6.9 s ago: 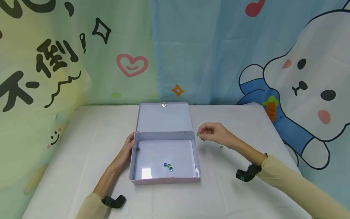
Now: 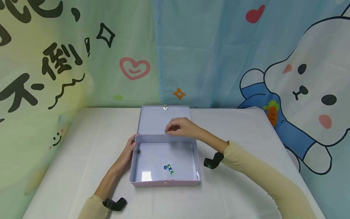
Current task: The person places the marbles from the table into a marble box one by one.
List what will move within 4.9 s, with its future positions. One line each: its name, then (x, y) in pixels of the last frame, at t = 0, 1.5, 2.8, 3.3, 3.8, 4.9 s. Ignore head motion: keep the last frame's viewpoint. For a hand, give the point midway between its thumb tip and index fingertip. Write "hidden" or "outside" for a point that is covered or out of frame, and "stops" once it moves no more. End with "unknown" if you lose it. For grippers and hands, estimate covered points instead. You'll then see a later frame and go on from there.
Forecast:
green glass marble: (166, 132) hidden (169, 172) stops
right hand: (172, 133) (151, 161) (163, 142) (204, 131) (232, 142) (229, 145)

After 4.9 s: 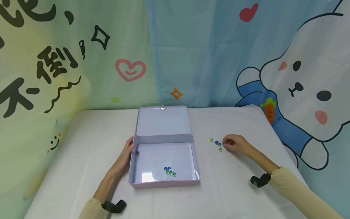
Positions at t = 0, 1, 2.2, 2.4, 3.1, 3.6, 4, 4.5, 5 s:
green glass marble: (224, 144) (207, 132) (152, 150) (149, 162) (144, 163) (144, 164) (150, 165) (161, 166) (161, 166)
right hand: (227, 144) (212, 132) (159, 150) (155, 159) (150, 160) (149, 161) (150, 160) (168, 149) (204, 137)

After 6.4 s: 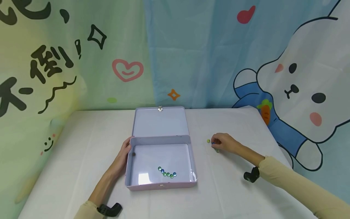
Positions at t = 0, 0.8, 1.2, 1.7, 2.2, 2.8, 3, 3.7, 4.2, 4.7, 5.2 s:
dark blue glass marble: (213, 143) (213, 140) (199, 131) (169, 136) (148, 144) (139, 157) (140, 158) hidden hidden (164, 169) (164, 169)
right hand: (215, 144) (216, 139) (203, 133) (174, 138) (153, 146) (145, 157) (145, 157) (145, 158) (146, 157) (151, 154) (160, 145)

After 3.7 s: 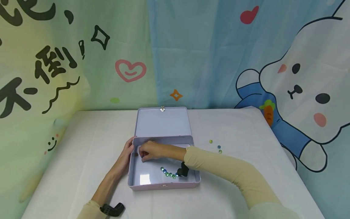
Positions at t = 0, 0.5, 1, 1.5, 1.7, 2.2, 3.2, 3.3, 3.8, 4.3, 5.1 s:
pale green glass marble: (220, 151) (220, 151) (220, 151) (220, 151) (220, 151) (220, 151) (219, 151) (219, 151) (218, 152) (212, 147) (192, 135)
right hand: (147, 158) (148, 158) (154, 154) (162, 145) (178, 136) (212, 138) (221, 152) (221, 152) (221, 152) (216, 147) (196, 135)

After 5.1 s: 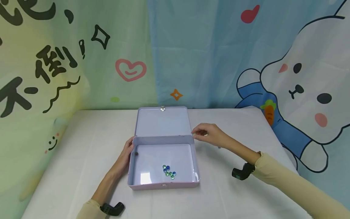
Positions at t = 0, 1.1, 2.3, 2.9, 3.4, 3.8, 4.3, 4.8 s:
pale green glass marble: (192, 134) (147, 159) (150, 161) (163, 163) stops
right hand: (196, 135) (152, 159) (153, 162) (170, 146) (203, 133) (221, 141) (221, 147) (221, 147)

